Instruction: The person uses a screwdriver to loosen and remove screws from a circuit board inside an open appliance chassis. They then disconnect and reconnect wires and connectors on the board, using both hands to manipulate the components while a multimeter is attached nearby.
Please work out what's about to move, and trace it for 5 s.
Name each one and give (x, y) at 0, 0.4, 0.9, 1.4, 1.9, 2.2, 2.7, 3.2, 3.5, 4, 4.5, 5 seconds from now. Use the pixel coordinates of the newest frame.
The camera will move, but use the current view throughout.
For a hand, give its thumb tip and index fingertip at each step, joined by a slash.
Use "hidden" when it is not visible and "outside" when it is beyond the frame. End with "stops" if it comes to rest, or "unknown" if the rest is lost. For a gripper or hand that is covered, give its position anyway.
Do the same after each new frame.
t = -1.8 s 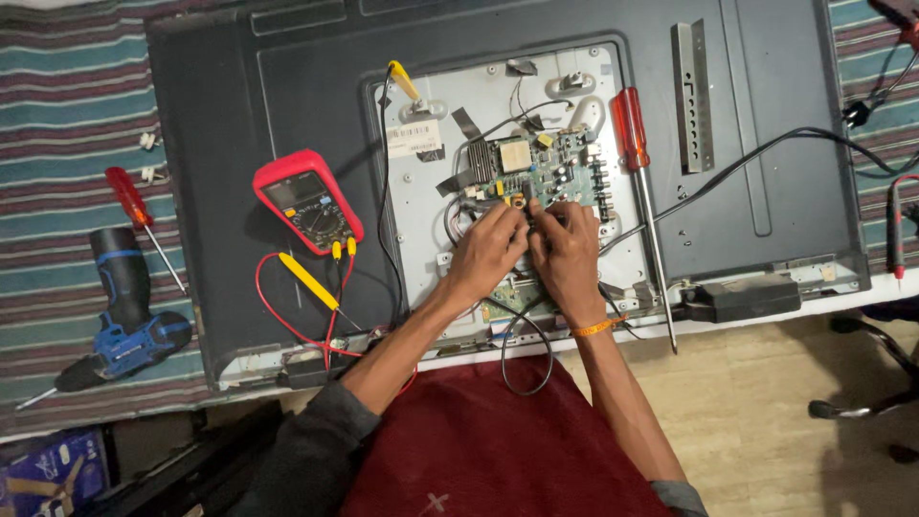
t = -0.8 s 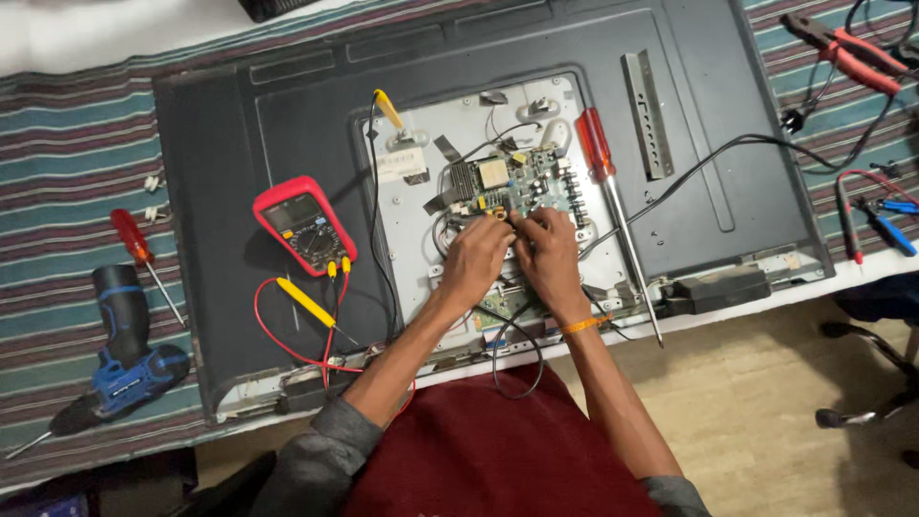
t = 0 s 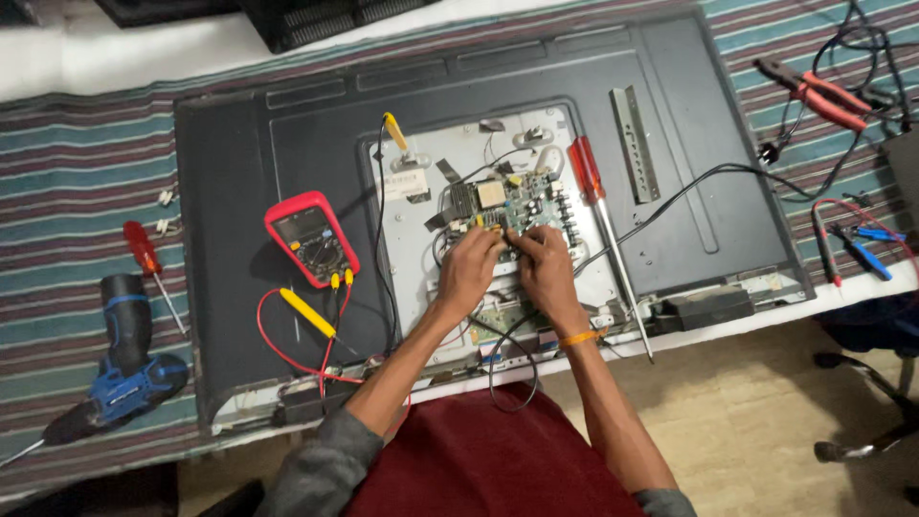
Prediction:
black taped wire bundle with connector: (485, 230) (485, 233) (484, 237) (483, 241) (483, 234) (473, 239) (473, 245) (473, 244) (492, 245) stops
left hand: (504, 249)/(500, 244) (494, 250)/(490, 246) (499, 246)/(490, 236) (490, 262)/(479, 255) (490, 253)/(491, 248) (487, 268)/(485, 260) (492, 269)/(488, 259) (474, 270)/(470, 257) (468, 263)/(468, 251) (445, 266)/(444, 250) (440, 259)/(439, 241) (444, 270)/(439, 251)
right hand: (527, 255)/(511, 234) (563, 240)/(569, 198) (867, 230)/(883, 217) (522, 258)/(515, 245) (506, 252)/(500, 238) (503, 258)/(495, 251) (504, 256)/(497, 248) (486, 266)/(476, 247) (531, 253)/(511, 228) (595, 253)/(588, 241) (537, 261)/(534, 240) (590, 220)/(641, 176)

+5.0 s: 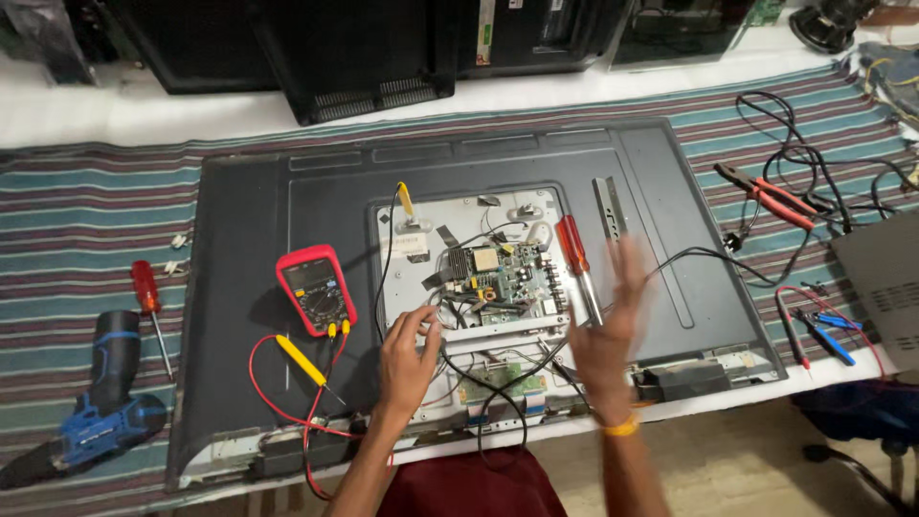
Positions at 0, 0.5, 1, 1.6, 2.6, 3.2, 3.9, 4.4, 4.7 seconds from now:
black taped wire bundle with connector: (482, 302) (482, 302) (482, 302) (487, 305) (470, 280) (473, 289) (482, 286) (489, 291) (494, 295)
left hand: (437, 328)/(433, 310) (451, 324)/(449, 309) (473, 355)/(469, 346) (503, 336)/(501, 325) (476, 292)/(475, 278) (475, 294)/(474, 281) (475, 291)/(474, 278) (472, 289)/(471, 278) (490, 304)/(488, 290)
right hand: (574, 288)/(618, 251) (794, 332)/(830, 329) (535, 345)/(532, 326) (524, 318)/(524, 305) (495, 295)/(499, 283) (494, 296)/(500, 286) (580, 302)/(586, 290) outside outside

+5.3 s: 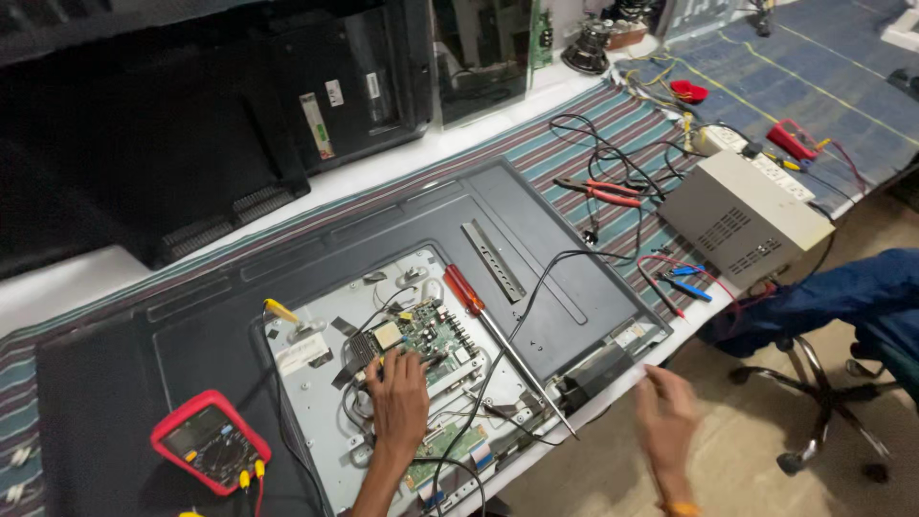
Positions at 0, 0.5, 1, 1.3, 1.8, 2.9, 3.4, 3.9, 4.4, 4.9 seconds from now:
black taped wire bundle with connector: (425, 365) (428, 360) (428, 363) (425, 366) (428, 363) (428, 363) (419, 365) (414, 360) (321, 390) (342, 369)
left hand: (425, 369)/(420, 359) (425, 365)/(420, 356) (429, 368)/(423, 360) (430, 367)/(425, 359) (432, 364)/(424, 359) (443, 364)/(425, 360) (441, 366)/(428, 360) (425, 360)/(414, 356) (339, 395)/(333, 401) (355, 380)/(348, 385)
right hand: (644, 384)/(649, 370) (450, 365)/(446, 342) (623, 357)/(607, 350) (860, 413)/(823, 416) (455, 361)/(451, 345) (452, 361)/(443, 351) (449, 360)/(442, 351) (474, 342)/(468, 328) (497, 343)/(496, 334) (475, 341)/(482, 325)

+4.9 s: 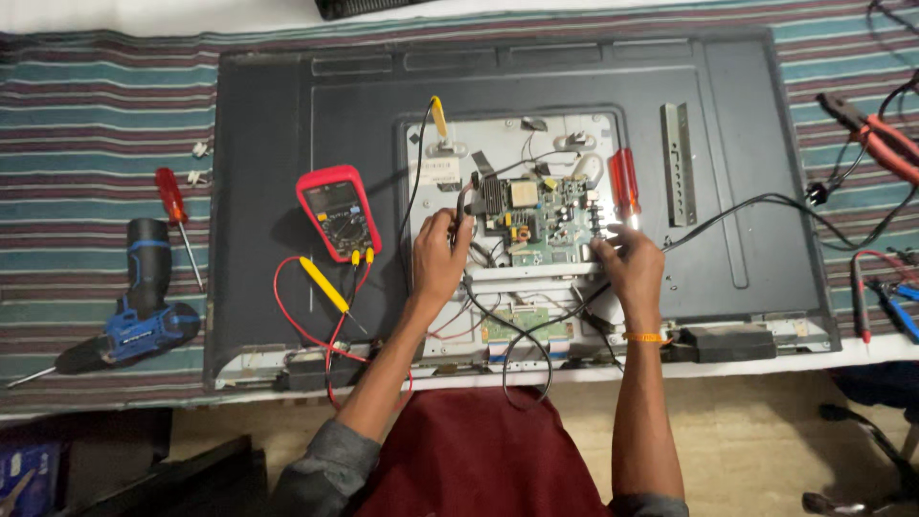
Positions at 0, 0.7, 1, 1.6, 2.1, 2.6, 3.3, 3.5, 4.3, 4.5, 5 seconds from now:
long red-handled screwdriver: (635, 230) (635, 230) (635, 230) (635, 230) (635, 230) (635, 230) (635, 230) (635, 230) (641, 250) (639, 250) (757, 190)
black taped wire bundle with connector: (461, 204) (493, 206) (484, 203) (481, 208) (478, 212) (485, 222) (477, 243) (478, 242) (519, 240) stops
left hand: (468, 220)/(459, 221) (481, 225)/(479, 217) (481, 220)/(479, 215) (477, 223)/(475, 218) (477, 226)/(474, 220) (471, 242)/(472, 230) (465, 261)/(469, 248) (464, 262)/(469, 250) (484, 266)/(479, 245) (484, 266)/(476, 243) (508, 270)/(501, 253)
right hand: (596, 241)/(610, 229) (591, 240)/(605, 221) (590, 239)/(604, 221) (590, 241)/(602, 222) (604, 240)/(601, 222) (641, 286)/(646, 272) (568, 313)/(603, 298) (567, 313)/(604, 297) (624, 251)/(637, 238) (628, 243)/(640, 237) (739, 203)/(741, 208)

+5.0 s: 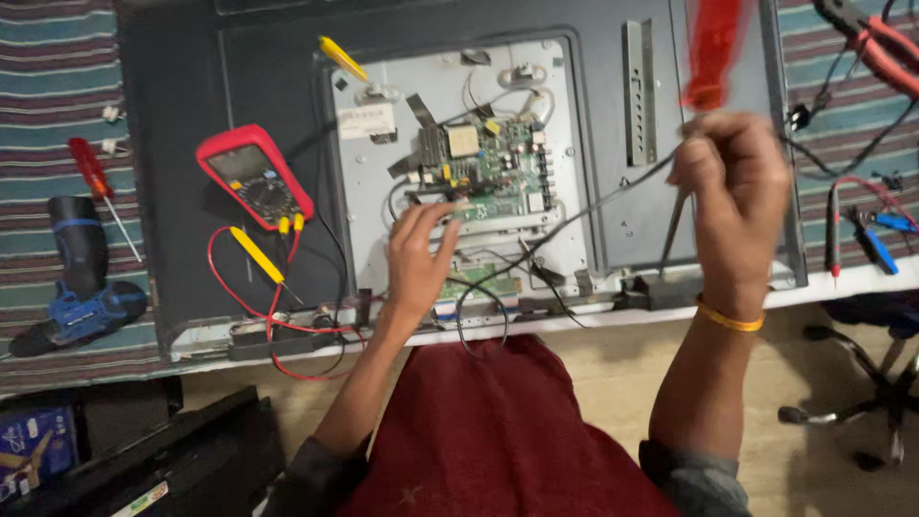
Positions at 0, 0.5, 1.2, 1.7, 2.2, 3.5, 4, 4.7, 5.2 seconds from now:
long red-handled screwdriver: (698, 129) (786, 179) (783, 160) (689, 165) (668, 172) (610, 164) (651, 124) (629, 118) (904, 112)
black power cord: (649, 172) (664, 158) (664, 158) (664, 158) (664, 158) hidden (682, 138) (674, 145) (674, 145)
left hand: (457, 226)/(448, 208) (528, 234)/(528, 213) (541, 252)/(526, 241) (547, 256)/(536, 251) (557, 250)/(545, 237) (599, 198)/(591, 179) (594, 196)/(601, 176) (594, 199)/(573, 177) (563, 165)/(567, 166)
right hand: (690, 141)/(693, 146) (760, 169)/(771, 158) (735, 190)/(800, 173) (685, 213)/(776, 167) (661, 209)/(716, 165) (581, 188)/(602, 169) (611, 155)/(606, 138) (591, 149)/(593, 130) (831, 119)/(832, 107)

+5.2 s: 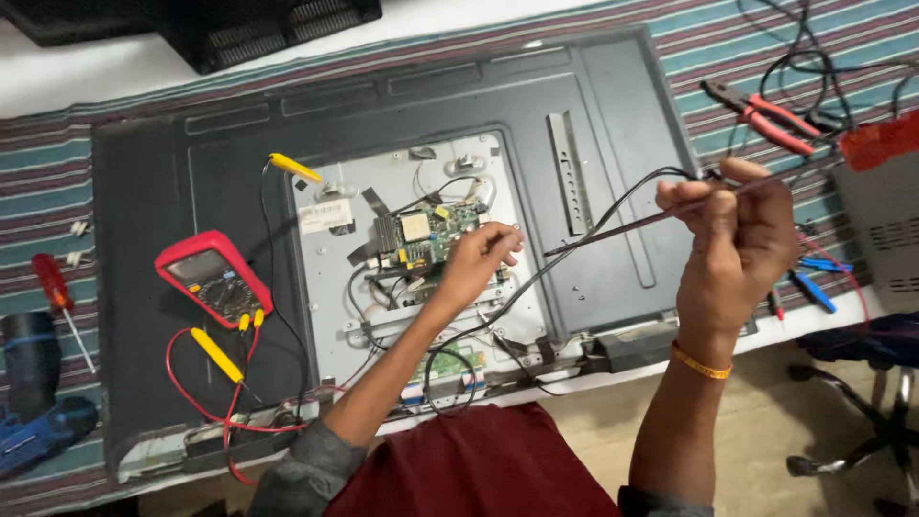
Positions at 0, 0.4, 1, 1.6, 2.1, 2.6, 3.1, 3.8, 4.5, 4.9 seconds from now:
long red-handled screwdriver: (761, 182) (766, 247) (688, 272) (704, 267) (676, 270) (695, 287) (689, 308) (677, 313) (631, 282) (630, 283)
left hand: (515, 239)/(519, 240) (504, 266)/(500, 257) (493, 309)/(490, 298) (497, 311)/(490, 299) (470, 282)/(468, 274) (484, 313)/(480, 298) (498, 345)/(492, 330) (492, 342)/(494, 333) (493, 337)/(498, 326) (495, 331)/(498, 325)
right hand: (719, 187)/(719, 177) (739, 240)/(741, 234) (661, 266)/(682, 253) (676, 259)/(696, 251) (650, 265)/(667, 254) (688, 278)/(706, 275) (677, 301)/(704, 282) (625, 313)/(646, 292) (585, 289)/(587, 273) (592, 285)/(599, 263)

